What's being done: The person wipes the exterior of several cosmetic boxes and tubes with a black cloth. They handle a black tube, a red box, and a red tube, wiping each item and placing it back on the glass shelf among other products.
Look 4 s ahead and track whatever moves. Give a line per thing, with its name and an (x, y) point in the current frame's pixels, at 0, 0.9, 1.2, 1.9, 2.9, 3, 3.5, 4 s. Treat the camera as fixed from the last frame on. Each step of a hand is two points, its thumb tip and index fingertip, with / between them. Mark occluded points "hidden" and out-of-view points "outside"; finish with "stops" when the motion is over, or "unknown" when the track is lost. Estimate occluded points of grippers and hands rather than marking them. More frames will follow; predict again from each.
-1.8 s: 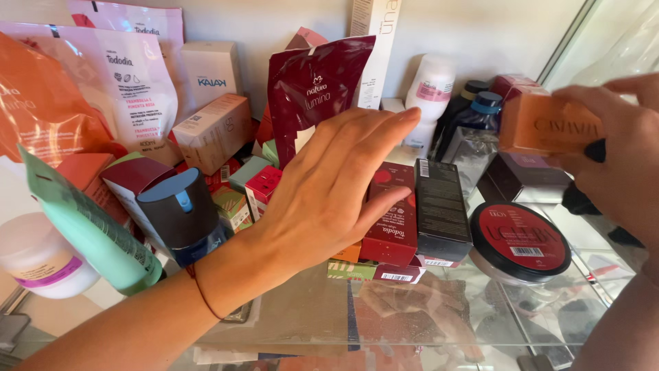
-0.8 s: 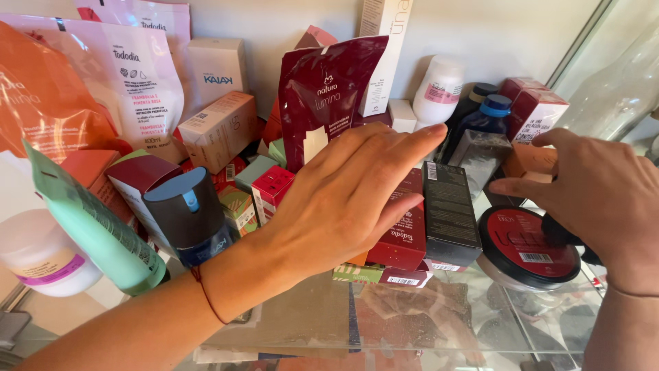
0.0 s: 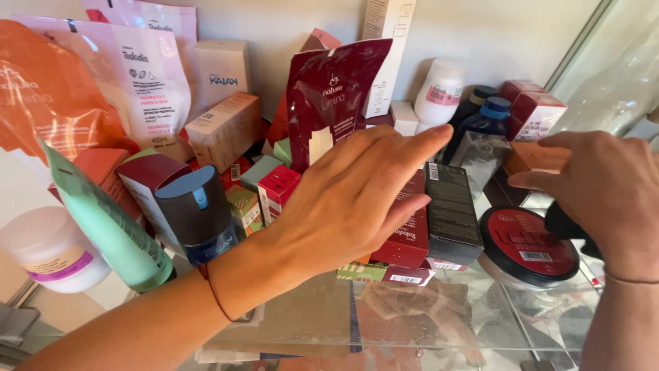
black Kaiak Urbe box: (452, 213) (452, 213) (458, 219) (491, 111) (472, 141) (478, 145) (458, 128) (482, 141)
black cloth: (566, 225) (493, 249) (498, 262) (562, 203) (543, 230) (548, 228) (568, 234) (565, 244)
left hand: (426, 192)/(435, 141) (412, 177)/(431, 140) (417, 180)/(433, 139) (421, 190)/(420, 120) (413, 204)/(413, 125) (421, 207)/(415, 127) (419, 194)/(398, 111) (425, 204)/(418, 123)
right hand: (511, 186)/(545, 153) (456, 313)/(421, 184) (463, 284)/(419, 181) (517, 140)/(545, 78) (533, 188)/(556, 138) (549, 181)/(568, 134) (587, 119)/(566, 133) (568, 176)/(581, 146)

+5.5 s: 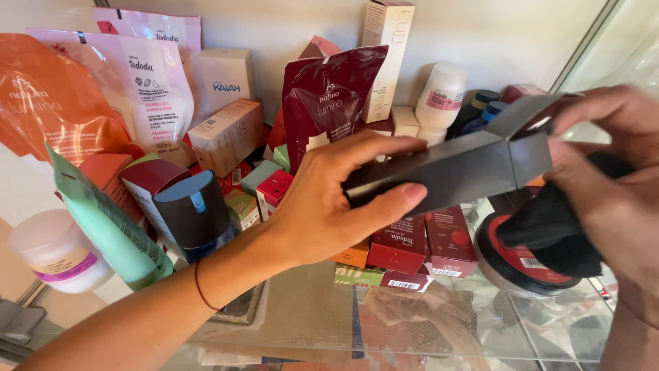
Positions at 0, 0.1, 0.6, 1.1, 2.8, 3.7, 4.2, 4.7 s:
black Kaiak Urbe box: (443, 173) (436, 164) (426, 132) (437, 124) (388, 205) stops
black Kaiak Urbe tube: hidden (575, 116) (581, 141) (510, 167) (443, 115) (439, 114) (449, 133) (439, 114)
black cloth: (561, 225) (580, 222) (622, 187) (570, 198) (584, 140) (506, 142) (503, 155) (516, 137)
left hand: (420, 198)/(427, 152) (415, 188)/(420, 143) (400, 165)/(396, 127) (412, 182)/(398, 113) (405, 171)/(394, 126) (407, 174)/(392, 126) (411, 183)/(407, 146) (382, 142)/(392, 135)
right hand: (528, 141)/(556, 134) (595, 120)/(611, 122) (619, 101)/(607, 120) (542, 128)/(539, 121) (625, 177)/(625, 166) (529, 137)/(509, 100) (538, 129)/(508, 90) (570, 170)/(552, 126)

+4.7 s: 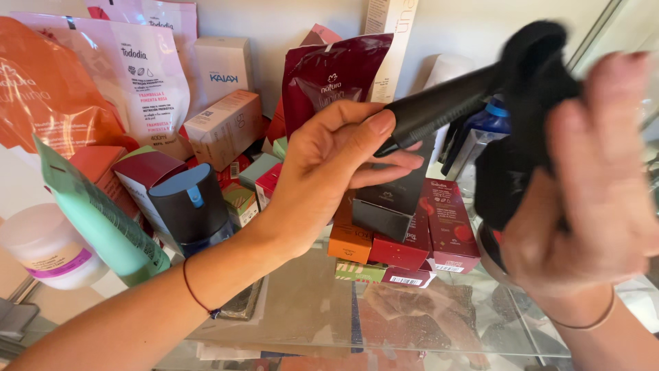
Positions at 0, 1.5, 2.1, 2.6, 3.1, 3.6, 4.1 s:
black Kaiak Urbe tube: (445, 105) (469, 67) (515, 135) (524, 166) (531, 222) (537, 235) (510, 122)
black cloth: (525, 129) (562, 155) (464, 227) (467, 253) (460, 281) (471, 286) (508, 229)
left hand: (385, 135)/(395, 127) (369, 130)/(400, 128) (422, 178)/(425, 124) (449, 211)/(454, 138) (456, 239)/(471, 166) (450, 238)/(465, 174) (423, 174)/(419, 115)
right hand: (581, 164)/(565, 118) (618, 127)/(645, 88) (437, 206)/(434, 159) (463, 209)/(456, 160) (512, 245)/(498, 165) (528, 239)/(526, 205) (558, 172)/(533, 124)

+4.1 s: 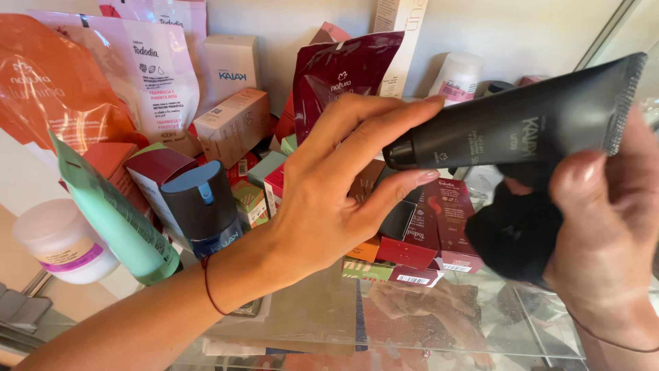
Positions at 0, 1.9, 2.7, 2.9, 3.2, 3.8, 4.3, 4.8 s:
black Kaiak Urbe box: (399, 214) (441, 172) (440, 188) (444, 192) (445, 177) (455, 155) (455, 162) (440, 173)
black Kaiak Urbe tube: (520, 122) (562, 124) hidden hidden hidden hidden hidden hidden
black cloth: (517, 229) (590, 205) (578, 195) (573, 208) (584, 217) (560, 213) (548, 215) (549, 216)
left hand: (431, 173)/(428, 114) (421, 201)/(433, 129) (413, 204)/(429, 168) (418, 210)/(435, 173) (425, 198)/(440, 144) (425, 187)/(434, 161) (437, 197)/(435, 171) (427, 207)/(431, 140)
right hand: (569, 172)/(543, 123) (644, 124)/(597, 144) (517, 222)/(514, 155) (511, 241)/(519, 174) (516, 238)/(534, 170) (485, 232)/(534, 139) (488, 211)/(517, 146) (487, 198)/(496, 146)

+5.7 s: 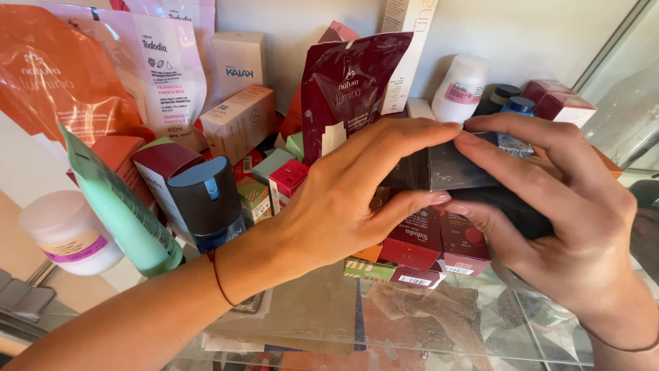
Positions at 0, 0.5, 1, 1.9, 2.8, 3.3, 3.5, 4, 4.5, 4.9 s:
black Kaiak Urbe box: (443, 167) (427, 159) (416, 112) (424, 136) (421, 118) (440, 155) (447, 166) (442, 169) (451, 169) (451, 170)
black cloth: (510, 211) (508, 227) (377, 183) (522, 155) (372, 180) (526, 145) (558, 155) (499, 201) (518, 196) (500, 211)
left hand: (446, 202)/(450, 136) (392, 135)/(444, 122) (365, 110)/(416, 132) (387, 113)/(440, 166) (318, 103)/(437, 104) (428, 175)/(442, 131) (444, 196)/(450, 141) (451, 204)/(452, 137) (451, 205)/(458, 144) (452, 210)/(458, 146)
right hand: (458, 206)/(471, 149) (487, 155)/(502, 91) (376, 217)/(354, 185) (590, 131)/(632, 28) (392, 213)/(370, 182) (578, 145)/(593, 47) (638, 124)/(585, 78) (518, 164)/(510, 103) (573, 141)/(568, 83) (545, 150)/(526, 112)

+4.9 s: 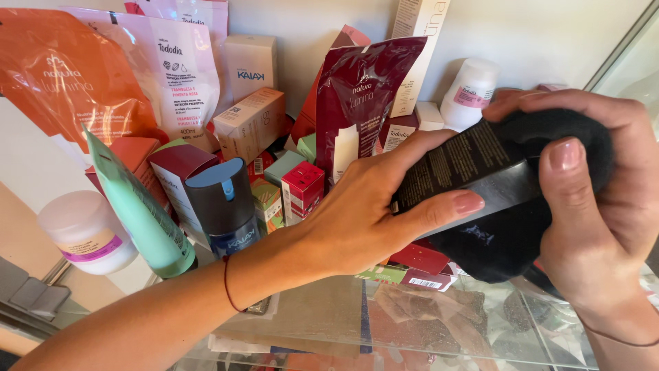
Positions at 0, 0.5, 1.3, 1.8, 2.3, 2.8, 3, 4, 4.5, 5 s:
black Kaiak Urbe box: (465, 170) (464, 170) (469, 182) (467, 170) (455, 149) (442, 149) (423, 156) (423, 152) (435, 151) (448, 143)
black cloth: (515, 211) (521, 206) (520, 221) (547, 192) (538, 199) (471, 195) (446, 151) (449, 167) (494, 193) (576, 221)
left hand: (468, 209)/(471, 147) (471, 213)/(472, 148) (473, 224)/(475, 157) (471, 212)/(465, 142) (428, 152)/(447, 119) (448, 170)/(428, 141) (406, 135)/(422, 127) (418, 129)/(438, 115) (430, 164)/(434, 112) (462, 196)/(441, 100)
right hand: (561, 151)/(541, 114) (549, 147)/(551, 113) (537, 172)/(537, 135) (588, 115)/(557, 67) (645, 157)/(585, 80) (497, 172)/(482, 166) (448, 184)/(441, 171) (469, 187)/(455, 188) (489, 152)/(456, 156) (613, 156)/(595, 54)

